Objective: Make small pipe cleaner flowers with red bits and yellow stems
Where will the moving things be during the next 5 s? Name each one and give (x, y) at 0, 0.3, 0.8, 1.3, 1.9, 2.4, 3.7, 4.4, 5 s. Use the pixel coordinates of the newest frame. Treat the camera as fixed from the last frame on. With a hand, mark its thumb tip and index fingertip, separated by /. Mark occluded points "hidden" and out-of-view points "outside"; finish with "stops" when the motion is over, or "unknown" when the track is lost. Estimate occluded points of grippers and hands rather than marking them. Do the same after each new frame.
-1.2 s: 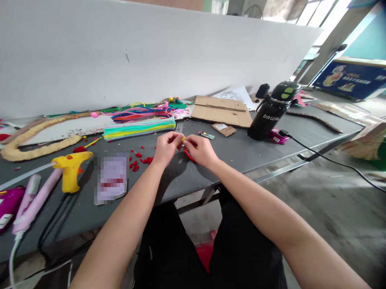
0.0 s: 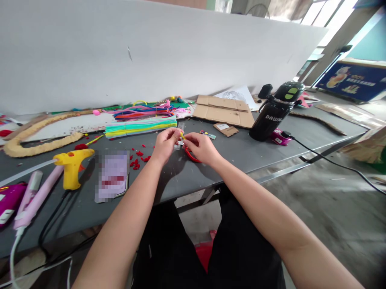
yellow pipe cleaner stem with rolled tip: (182, 136) (181, 136) (181, 134) (182, 133) (181, 142) (178, 135) (170, 131) (169, 126) (165, 123)
left hand: (183, 131)/(184, 133) (182, 131)/(180, 136) (183, 130)/(185, 135) (181, 128)/(186, 134) (180, 128)/(182, 127) (176, 126)/(174, 124) (165, 122)/(163, 124) (172, 127)/(168, 124) (171, 125)/(170, 128)
right hand: (184, 141)/(182, 142) (183, 143)/(181, 145) (183, 141)/(181, 144) (183, 140)/(182, 144) (180, 141)/(182, 149) (179, 140)/(179, 143) (175, 135)/(175, 141) stops

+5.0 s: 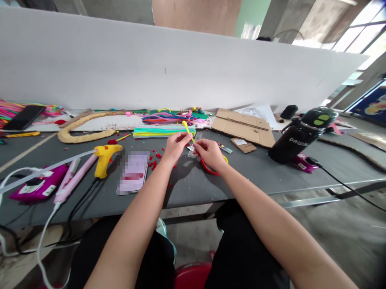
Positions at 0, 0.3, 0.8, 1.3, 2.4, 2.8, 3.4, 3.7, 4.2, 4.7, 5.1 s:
yellow pipe cleaner stem with rolled tip: (189, 132) (189, 131) (172, 151) (185, 160) (192, 160) (191, 159) (191, 162) (191, 164) (190, 165) (186, 167) (186, 168)
left hand: (194, 135)/(192, 137) (194, 136)/(192, 138) (178, 159)/(176, 160) (186, 169)/(185, 169) (190, 176)/(185, 181) (189, 175)/(186, 180) (187, 176)/(184, 185) (193, 177)/(190, 176) (187, 174)/(185, 178) (186, 171)/(187, 169) (185, 171)/(186, 172)
right hand: (195, 144)/(194, 148) (192, 148)/(191, 152) (175, 171)/(177, 179) (179, 161)/(185, 167) (191, 152)/(193, 161) (188, 150)/(191, 158) (188, 149)/(194, 159) (186, 157)/(192, 165) (192, 160)/(191, 159) (189, 170)/(188, 165) (188, 173)/(186, 169)

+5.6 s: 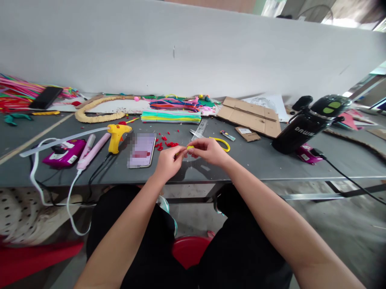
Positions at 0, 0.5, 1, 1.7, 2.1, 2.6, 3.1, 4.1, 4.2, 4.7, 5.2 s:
yellow pipe cleaner stem with rolled tip: (189, 149) (190, 148) (190, 148) (189, 149) (190, 148) (193, 144) (192, 144) (191, 140) (191, 139) (189, 137) (193, 138)
right hand: (188, 151)/(187, 150) (191, 154)/(189, 146) (190, 152)/(190, 148) (189, 151)/(189, 149) (189, 151)/(189, 148) (200, 140)/(201, 138) (201, 140)/(201, 137) (230, 137)/(232, 135) (229, 139)/(232, 137) (205, 132)/(205, 143) (189, 141)/(189, 149)

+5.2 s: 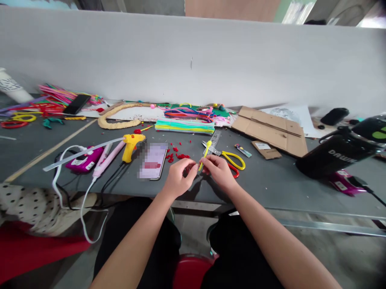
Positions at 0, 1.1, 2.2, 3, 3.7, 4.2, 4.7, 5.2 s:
yellow pipe cleaner stem with rolled tip: (205, 154) (189, 155) (195, 156) (198, 153) (201, 149) (188, 152) (186, 153) (184, 154)
yellow hot glue gun: (132, 144) (132, 144) hidden (205, 151) (220, 153) (226, 153) (219, 159) (213, 165)
left hand: (197, 167)/(197, 169) (191, 161)/(193, 165) unknown
right hand: (202, 158)/(200, 165) (189, 169)/(188, 173) (193, 164)/(195, 169) (199, 168)/(195, 164) (209, 157)/(205, 161) (215, 157)/(215, 161) (208, 164)/(207, 164) (201, 169)/(204, 177)

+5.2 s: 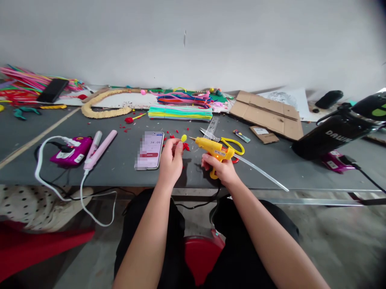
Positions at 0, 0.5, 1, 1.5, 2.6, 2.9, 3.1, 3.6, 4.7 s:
yellow pipe cleaner stem with rolled tip: (183, 140) (184, 143) (184, 142) (185, 142) (183, 141) (184, 141) (184, 142) (177, 140) (164, 142)
yellow hot glue gun: (215, 151) (213, 151) (212, 152) (213, 151) (212, 151) (212, 151) (212, 151) (212, 150) (217, 132)
left hand: (182, 143)/(182, 144) (183, 144)/(184, 148) (183, 144)/(184, 148) (184, 144)/(185, 148) (182, 144)/(184, 151) (182, 143)/(184, 151) (182, 143)/(184, 152) (177, 141)/(180, 151) (164, 144)/(166, 151)
right hand: (203, 155)/(205, 163) (202, 155)/(205, 163) (201, 155)/(205, 164) (201, 155)/(206, 165) (202, 155)/(208, 166) (201, 155)/(208, 167) (201, 155)/(208, 167) (202, 152)/(205, 159) (212, 138)/(221, 139)

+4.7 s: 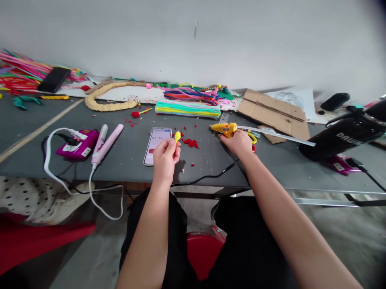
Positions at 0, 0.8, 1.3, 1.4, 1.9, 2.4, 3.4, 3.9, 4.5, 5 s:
yellow pipe cleaner stem with rolled tip: (177, 138) (183, 139) (185, 138) (186, 138) (180, 138) (192, 144) (193, 147) (192, 144) (196, 144) (198, 143)
small red pipe cleaner bit: hidden hidden hidden hidden (199, 148) (200, 150) (204, 154) (203, 150) (206, 147) (209, 146)
left hand: (177, 139)/(178, 147) (183, 141)/(184, 148) (184, 140)/(185, 147) (185, 140)/(186, 147) (188, 141)/(190, 146) (201, 149)/(197, 155) (204, 153)/(198, 160) (203, 148)/(199, 156) (205, 149)/(203, 155) (202, 145)/(205, 152)
right hand: (220, 135)/(230, 137) (222, 148)/(230, 144) (211, 155)/(211, 155) (204, 151)/(204, 151) (201, 147)/(201, 149) (203, 151)/(204, 153) (207, 152)/(205, 157) (206, 149)/(206, 151) (209, 145)/(207, 148) (212, 145)/(210, 148)

